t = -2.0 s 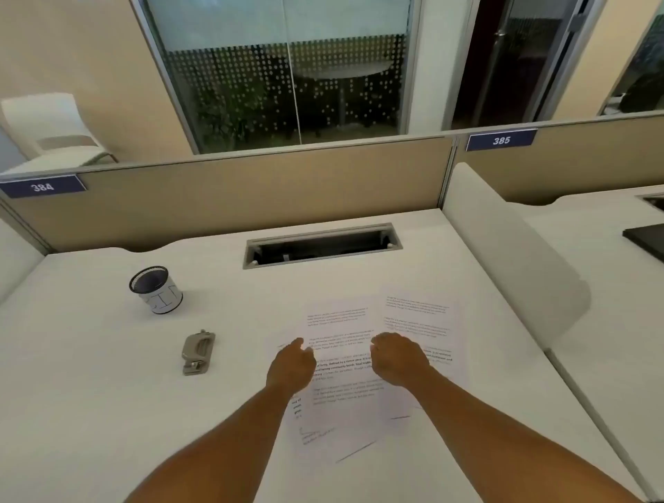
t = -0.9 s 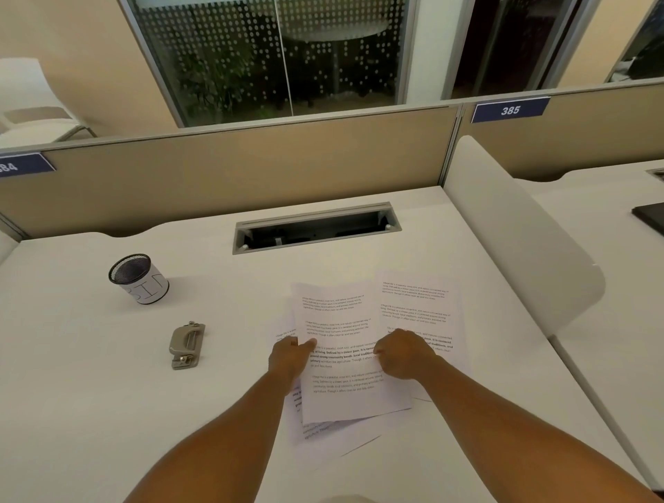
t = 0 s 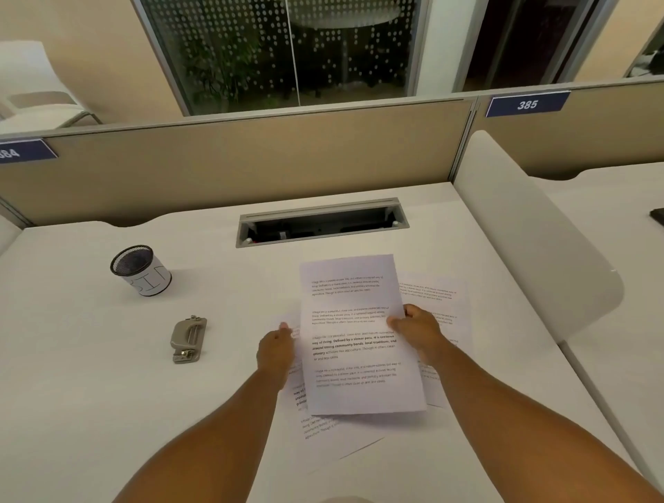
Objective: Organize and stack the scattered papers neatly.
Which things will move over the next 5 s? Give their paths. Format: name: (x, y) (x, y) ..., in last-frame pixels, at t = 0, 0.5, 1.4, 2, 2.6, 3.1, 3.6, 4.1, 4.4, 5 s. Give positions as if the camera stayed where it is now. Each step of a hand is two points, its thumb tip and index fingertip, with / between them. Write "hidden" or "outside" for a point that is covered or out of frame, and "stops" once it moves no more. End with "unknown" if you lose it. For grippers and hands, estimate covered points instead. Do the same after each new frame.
printed paper sheet: (356, 334) (371, 341) (360, 341) (337, 327) (336, 325) (344, 330) (352, 340) (345, 346) (323, 343) (314, 344)
printed paper sheet: (301, 392) (311, 383) (298, 371) (280, 345) hidden hidden hidden hidden hidden hidden
printed paper sheet: (441, 328) (441, 328) (441, 328) (441, 328) (441, 328) (441, 328) (430, 325) (424, 325) (401, 301) (375, 255)
left hand: (284, 325)/(297, 340) (321, 355)/(268, 358) (292, 327)/(297, 326) (279, 304)/(298, 306) (312, 309)/(308, 304) (317, 313)/(312, 306) (322, 317)/(321, 310) (314, 320)/(313, 313) (287, 319)/(286, 313) (273, 315)/(271, 308)
right hand: (390, 321)/(390, 315) (405, 325)/(402, 319) (390, 327)/(389, 318) (369, 310)/(381, 302) (365, 320)/(375, 301) (421, 339)/(449, 336) (417, 341)/(460, 343) (424, 334)/(452, 331) (427, 292)/(429, 291) (416, 255)/(419, 252)

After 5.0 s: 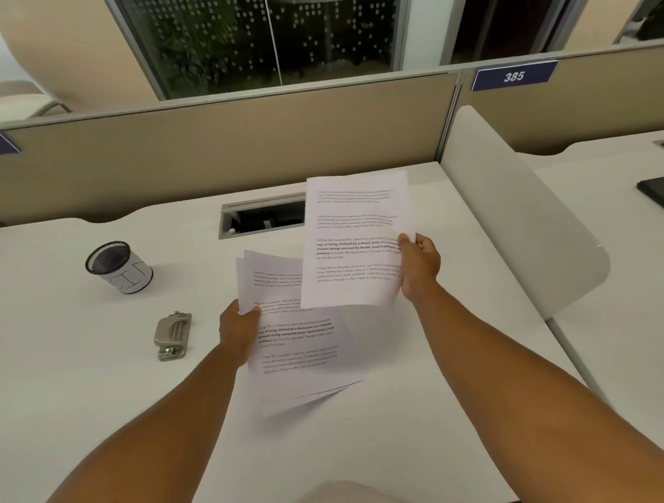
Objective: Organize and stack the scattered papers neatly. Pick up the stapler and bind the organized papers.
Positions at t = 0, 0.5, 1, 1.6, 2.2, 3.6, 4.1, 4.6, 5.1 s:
printed paper sheet: (355, 242) (318, 296) (316, 282) (310, 247) (301, 276) (298, 290) (296, 293) (295, 292) (313, 259)
left hand: (257, 307)/(256, 300) (281, 294)/(281, 288) (281, 276)/(283, 275) (279, 250)/(279, 239) (277, 262)/(272, 248) (275, 280)/(274, 269) (272, 285)/(271, 272) (271, 289)/(269, 275) (260, 286)/(238, 278)
right hand: (401, 238)/(404, 236) (355, 285)/(360, 285) (339, 290)/(353, 266) (335, 253)/(341, 233) (329, 262)/(338, 242) (336, 270)/(341, 254) (335, 275)/(341, 257) (337, 273)/(340, 261) (348, 253)/(352, 240)

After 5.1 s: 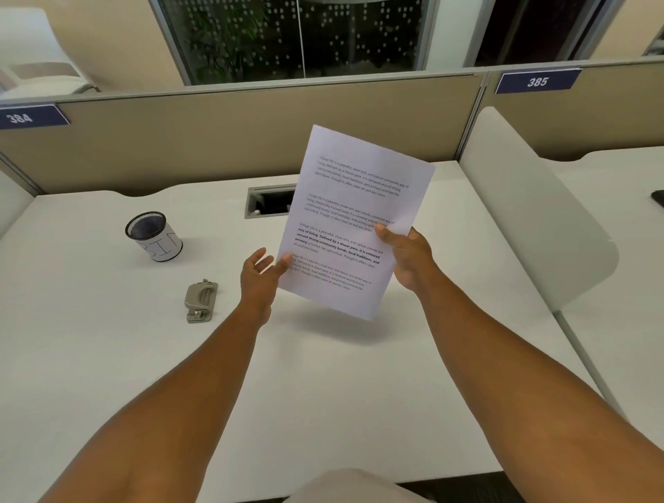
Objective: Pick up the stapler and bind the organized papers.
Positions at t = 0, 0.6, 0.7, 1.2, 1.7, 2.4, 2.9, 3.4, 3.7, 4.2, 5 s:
printed paper sheet: (351, 222) (339, 236) (334, 247) (326, 248) (318, 278) (319, 286) (326, 250) (333, 270) (333, 267) (333, 265) (330, 273)
left hand: (289, 255)/(267, 249) (299, 260)/(291, 247) (301, 260)/(291, 247) (278, 262)/(277, 250) (268, 275)/(268, 266) (271, 286)/(265, 284) (272, 265)/(269, 257) (280, 276)/(278, 266) (279, 272)/(276, 261) (274, 270)/(271, 259) (270, 269)/(268, 257)
right hand: (373, 231)/(377, 219) (364, 234)/(367, 223) (362, 235)/(366, 227) (387, 237)/(398, 226) (377, 259)/(383, 252) (370, 290)/(377, 280) (380, 270)/(381, 253) (385, 276)/(390, 260) (388, 267)/(393, 251) (390, 262)/(395, 249) (390, 256)/(392, 250)

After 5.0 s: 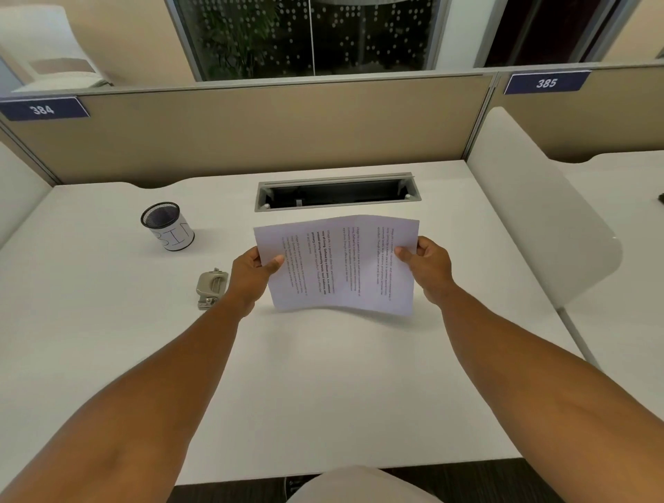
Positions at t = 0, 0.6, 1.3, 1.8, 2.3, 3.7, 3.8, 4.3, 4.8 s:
printed paper sheet: (338, 263) (350, 230) (324, 224) (320, 230) (334, 241) (339, 244) (339, 242) (360, 216) (362, 208)
left hand: (280, 258)/(279, 247) (278, 241)/(272, 238) (300, 228)/(289, 218) (299, 232)/(291, 221) (311, 240)/(306, 224) (306, 246)/(303, 234) (304, 245)/(303, 234) (301, 246)/(299, 240) (299, 246)/(295, 240)
right hand: (397, 248)/(399, 242) (407, 240)/(411, 236) (373, 261)/(378, 246) (372, 264)/(377, 255) (371, 266)/(374, 250) (368, 258)/(371, 243) (369, 253)/(372, 241) (379, 242)/(382, 230) (379, 236)/(386, 219)

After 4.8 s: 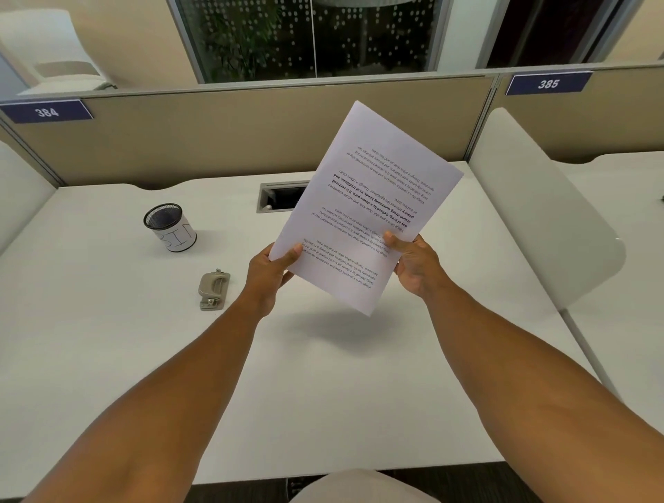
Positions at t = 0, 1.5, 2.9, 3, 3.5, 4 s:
printed paper sheet: (363, 209) (327, 234) (351, 260) (350, 260) stops
left hand: (300, 247)/(297, 241) (285, 249)/(276, 236) (303, 258)/(297, 246) (301, 258)/(296, 246) (299, 253)/(295, 241) (293, 254)/(288, 242)
right hand: (380, 237)/(388, 220) (393, 252)/(402, 245) (401, 265)/(405, 252) (401, 265)/(405, 252) (401, 261)/(407, 248) (397, 260)/(400, 252)

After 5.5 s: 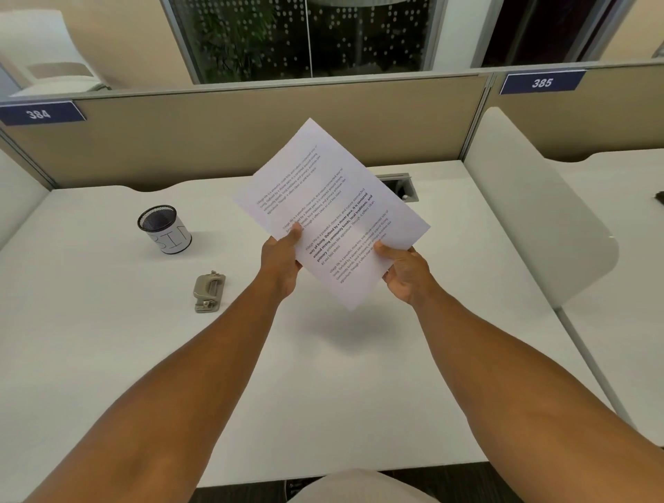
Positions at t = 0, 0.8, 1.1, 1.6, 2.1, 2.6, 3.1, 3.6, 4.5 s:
printed paper sheet: (330, 213) (323, 239) (332, 256) (338, 269) (339, 266) (333, 266) (335, 271) (337, 266) (347, 252)
gray metal hole punch (stapler): (209, 291) (209, 291) (209, 291) (209, 291) (209, 291) (209, 291) (210, 289) (218, 284) (286, 252)
left hand: (301, 229)/(300, 220) (292, 235)/(292, 230) (303, 243)/(305, 240) (309, 254)/(311, 252) (280, 256)/(280, 254) (209, 267)/(205, 268) (202, 276)/(206, 295) (210, 270)/(213, 288) (282, 241)/(284, 250)
right hand: (373, 248)/(380, 232) (374, 257)/(378, 248) (368, 256)/(369, 250) (366, 258)/(367, 252) (363, 257)/(365, 252) (356, 258)/(358, 253) (357, 262)/(358, 257) (359, 259)/(360, 253) (373, 245)/(374, 240)

